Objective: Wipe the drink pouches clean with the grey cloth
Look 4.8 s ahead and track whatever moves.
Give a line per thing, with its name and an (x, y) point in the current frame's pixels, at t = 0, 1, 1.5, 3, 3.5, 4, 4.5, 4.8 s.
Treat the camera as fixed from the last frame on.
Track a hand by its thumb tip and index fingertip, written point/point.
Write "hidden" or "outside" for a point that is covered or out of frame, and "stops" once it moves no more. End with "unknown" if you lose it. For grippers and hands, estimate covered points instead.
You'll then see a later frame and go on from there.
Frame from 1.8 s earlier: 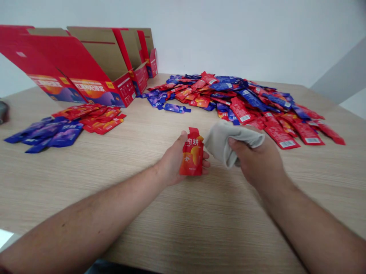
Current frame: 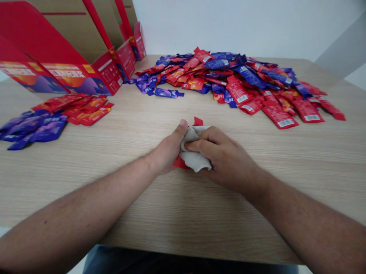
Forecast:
red drink pouch: (181, 160) (182, 135) (185, 130) (181, 141) (181, 149) (186, 152) (186, 159) (185, 159)
grey cloth: (196, 149) (194, 148) (191, 152) (194, 148) (195, 145) (202, 135) (200, 140) (199, 142)
left hand: (184, 118)/(207, 134) (184, 120)/(204, 126) (183, 118)/(203, 128) (180, 116)/(200, 129) (183, 117)/(205, 128) (186, 118)/(210, 133) (187, 118)/(208, 141) (186, 117)/(206, 142)
right hand: (195, 155)/(186, 146) (194, 159)/(184, 149) (191, 162)/(182, 151) (194, 161)/(185, 149) (195, 156)/(186, 145) (201, 147)/(193, 133) stops

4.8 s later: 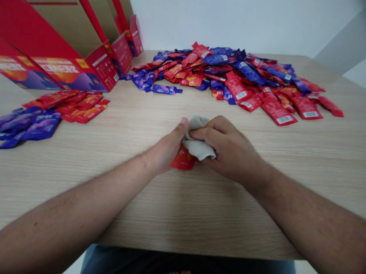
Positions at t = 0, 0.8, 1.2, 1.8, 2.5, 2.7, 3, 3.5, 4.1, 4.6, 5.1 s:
red drink pouch: (184, 156) (189, 147) (190, 148) (189, 147) (181, 144) (184, 143) (180, 152) (183, 146) (178, 138) (177, 138) (179, 132)
grey cloth: (198, 139) (211, 124) (208, 124) (208, 124) (197, 140) (201, 132) (193, 140) (200, 137) (197, 142) (193, 145) (187, 155)
left hand: (184, 113)/(205, 139) (187, 114)/(207, 138) (185, 115)/(206, 144) (187, 114)/(208, 141) (180, 112)/(203, 129) (180, 111)/(203, 126) (182, 110)/(206, 126) (189, 127)/(193, 127) (181, 123)/(194, 121) stops
right hand: (200, 144)/(192, 131) (210, 132)/(202, 121) (210, 132)/(202, 121) (210, 133)/(202, 122) (198, 149)/(190, 137) (200, 145)/(193, 132) (193, 153)/(184, 141) (201, 148)/(192, 137) (197, 156)/(188, 144) (193, 158)/(185, 146) (191, 160)/(182, 150)

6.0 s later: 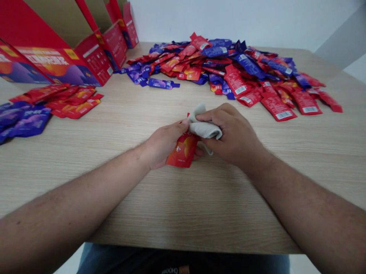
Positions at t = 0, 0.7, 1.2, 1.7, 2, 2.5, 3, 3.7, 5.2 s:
red drink pouch: (184, 146) (182, 146) (179, 150) (177, 140) (177, 141) (172, 138) (175, 139) (172, 146) (183, 124)
grey cloth: (204, 126) (202, 122) (192, 134) (197, 142) (199, 127) (210, 121) (204, 129) (185, 143) (187, 151)
left hand: (187, 121)/(199, 127) (185, 119)/(201, 131) (182, 113)/(202, 121) (176, 112)/(194, 117) (173, 104)/(199, 124) (186, 102)/(181, 112) (189, 109)/(180, 120) (178, 107)/(178, 120) (179, 110)/(196, 119)
right hand: (203, 134)/(195, 120) (203, 132)/(196, 120) (190, 148)/(184, 135) (199, 153)/(189, 145) (200, 136)/(192, 125) (206, 125)/(204, 117) (200, 135)/(195, 123) (186, 156)/(178, 143) (191, 160)/(180, 149)

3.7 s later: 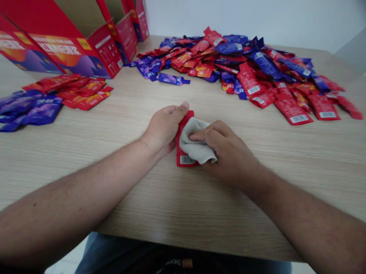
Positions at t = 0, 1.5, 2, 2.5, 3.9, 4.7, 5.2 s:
red drink pouch: (181, 143) (194, 121) (189, 130) (189, 127) (192, 146) (196, 143) (197, 142)
grey cloth: (196, 142) (197, 150) (204, 132) (201, 143) (206, 130) (217, 120) (223, 115)
left hand: (190, 104)/(190, 117) (191, 107)/(208, 117) (192, 105)/(209, 119) (191, 105)/(210, 119) (194, 106)/(217, 119) (197, 106)/(215, 125) (198, 106)/(215, 131)
right hand: (195, 154)/(188, 141) (200, 159)/(189, 147) (201, 149)/(193, 136) (203, 152)/(194, 141) (207, 140)/(200, 127) (218, 129)/(212, 115) (218, 127)/(213, 115)

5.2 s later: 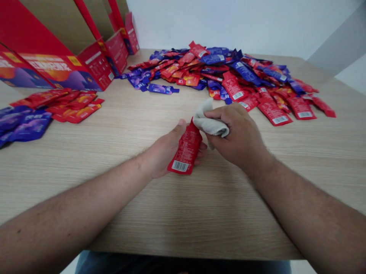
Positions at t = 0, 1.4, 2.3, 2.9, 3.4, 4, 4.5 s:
red drink pouch: (186, 148) (185, 149) (180, 153) (184, 151) (180, 146) (171, 147) (174, 140)
grey cloth: (209, 122) (203, 125) (192, 141) (203, 126) (202, 130) (188, 156) (194, 144)
left hand: (184, 115)/(202, 136) (182, 114)/(205, 135) (180, 111)/(205, 128) (186, 117)/(201, 136) (185, 128)/(188, 132) (183, 124)/(183, 130) (178, 123)/(183, 126)
right hand: (205, 133)/(200, 122) (200, 140)/(194, 126) (190, 159)/(182, 147) (202, 139)/(195, 126) (203, 139)/(195, 128) (190, 162)/(182, 151) (192, 162)/(185, 152)

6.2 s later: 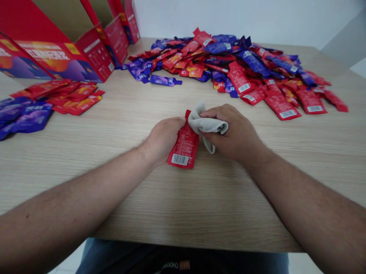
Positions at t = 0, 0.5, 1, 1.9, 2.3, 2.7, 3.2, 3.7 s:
red drink pouch: (185, 144) (184, 144) (182, 133) (151, 124) (58, 56) hidden hidden hidden
grey cloth: (205, 124) (200, 127) (198, 129) (207, 130) (203, 131) (201, 130) (206, 125) (205, 122)
left hand: (186, 120)/(187, 125) (187, 122)/(192, 126) (172, 103)/(198, 110) (169, 125)/(172, 117) (80, 77)/(68, 57) (72, 69)/(63, 49) (160, 112)/(162, 106) (166, 89)/(170, 78)
right hand: (204, 131)/(198, 122) (200, 137)/(194, 125) (200, 141)/(192, 127) (203, 133)/(199, 126) (203, 136)/(196, 128) (203, 137)/(194, 127) (201, 126)/(199, 123) (202, 123)/(199, 121)

